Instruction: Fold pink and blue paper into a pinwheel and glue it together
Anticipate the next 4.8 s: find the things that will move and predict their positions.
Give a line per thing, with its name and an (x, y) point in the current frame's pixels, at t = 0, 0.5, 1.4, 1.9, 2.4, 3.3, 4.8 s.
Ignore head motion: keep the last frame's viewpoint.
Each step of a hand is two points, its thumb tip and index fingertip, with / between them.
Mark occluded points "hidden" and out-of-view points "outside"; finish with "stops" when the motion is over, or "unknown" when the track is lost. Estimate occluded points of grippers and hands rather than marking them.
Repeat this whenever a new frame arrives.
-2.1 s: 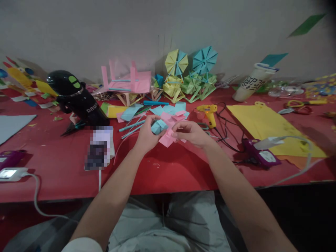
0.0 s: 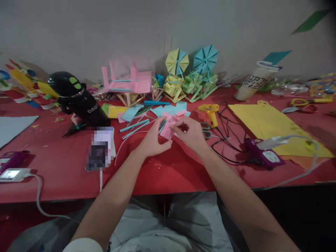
stack of folded blue paper pieces: (162, 127) (158, 124) (161, 124) (164, 125) (167, 125) (169, 125) (169, 128)
left hand: (170, 141)/(169, 118) (162, 131)/(164, 117) (164, 131)/(163, 117) (167, 131)/(169, 120) (170, 129)/(168, 121) (169, 129)/(168, 123) (166, 131)/(168, 126)
right hand: (171, 126)/(175, 130) (170, 126)/(177, 130) (167, 126)/(176, 133) (168, 125)/(175, 133) (168, 125)/(175, 130) (169, 130)/(169, 126) (169, 132)/(169, 127)

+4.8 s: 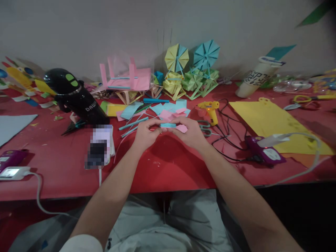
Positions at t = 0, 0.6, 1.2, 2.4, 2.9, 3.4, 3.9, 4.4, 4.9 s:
left hand: (166, 128)/(168, 124) (167, 127)/(167, 123) (168, 127)/(165, 122) (173, 133)/(161, 125) (173, 132)/(160, 127) (172, 130)/(159, 126) stops
right hand: (168, 129)/(168, 125) (169, 132)/(167, 126) (170, 124)/(171, 117) (169, 127)/(170, 125) (169, 126)/(170, 126) (169, 125)/(170, 126) (190, 119)/(193, 124) (205, 118)/(212, 120) (207, 115)/(213, 109)

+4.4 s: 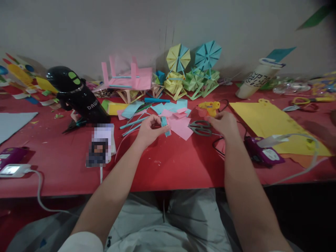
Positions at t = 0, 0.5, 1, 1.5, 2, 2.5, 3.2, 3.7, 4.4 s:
stack of folded blue paper pieces: (165, 125) (166, 125) (163, 124) (162, 123) (161, 122) stops
yellow hot glue gun: (211, 108) (211, 108) (203, 106) (195, 113) (199, 115) (199, 115) (199, 115) (199, 116) (204, 110)
left hand: (170, 127)/(159, 125) (171, 128)/(159, 125) (169, 126)/(157, 124) (169, 125)/(157, 123) (168, 125)/(155, 122) (169, 126)/(156, 123) (168, 125)/(155, 122) stops
right hand: (206, 118)/(213, 120) (207, 115)/(214, 109) (195, 115)/(205, 100) (189, 119)/(197, 111) (189, 123)/(199, 115) (188, 125)/(197, 117) (188, 127)/(195, 117) (189, 129)/(195, 119) (196, 118)/(205, 108)

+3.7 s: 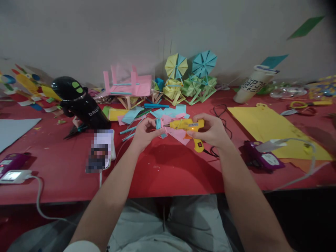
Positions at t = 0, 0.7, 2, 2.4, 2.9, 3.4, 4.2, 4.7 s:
yellow hot glue gun: (190, 126) (200, 117) (214, 109) (214, 106) (191, 122) (188, 129) stops
right hand: (187, 134)/(193, 124) (194, 123)/(203, 113) (210, 113)/(214, 108) (210, 109)/(215, 106) (193, 125)/(198, 121) (191, 132)/(195, 126) stops

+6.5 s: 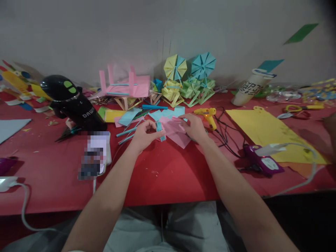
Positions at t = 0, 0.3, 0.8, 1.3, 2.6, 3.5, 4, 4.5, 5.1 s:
folded pink paper piece: (178, 120) (181, 127) (176, 132) (172, 131) (166, 127) (162, 126) hidden hidden hidden
left hand: (166, 133)/(154, 131) (168, 136)/(155, 131) (169, 139)/(157, 133) (171, 142)/(158, 134) (168, 137)/(156, 131) (167, 139)/(164, 125) (166, 136)/(164, 133) (162, 135)/(161, 136) (164, 138)/(164, 134)
right hand: (181, 121)/(177, 119) (183, 120)/(179, 117) (175, 125)/(175, 122) (171, 125)/(172, 124) (168, 128)/(163, 126) (164, 133)/(166, 129) (166, 138)/(164, 134) (164, 139)/(161, 134) (169, 139)/(165, 137)

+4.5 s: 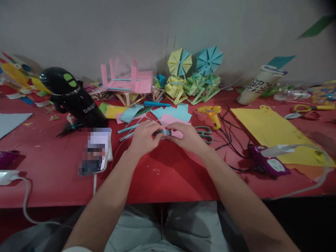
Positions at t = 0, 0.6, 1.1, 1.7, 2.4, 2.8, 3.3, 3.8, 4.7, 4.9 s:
right hand: (167, 137)/(164, 131) (172, 136)/(167, 135) (167, 137)/(169, 128) (172, 126)/(174, 130) (167, 136)/(166, 125) (167, 135)/(165, 131) (170, 135)/(167, 133) (170, 133)/(168, 130) (168, 136)/(166, 130) (167, 136)/(166, 132)

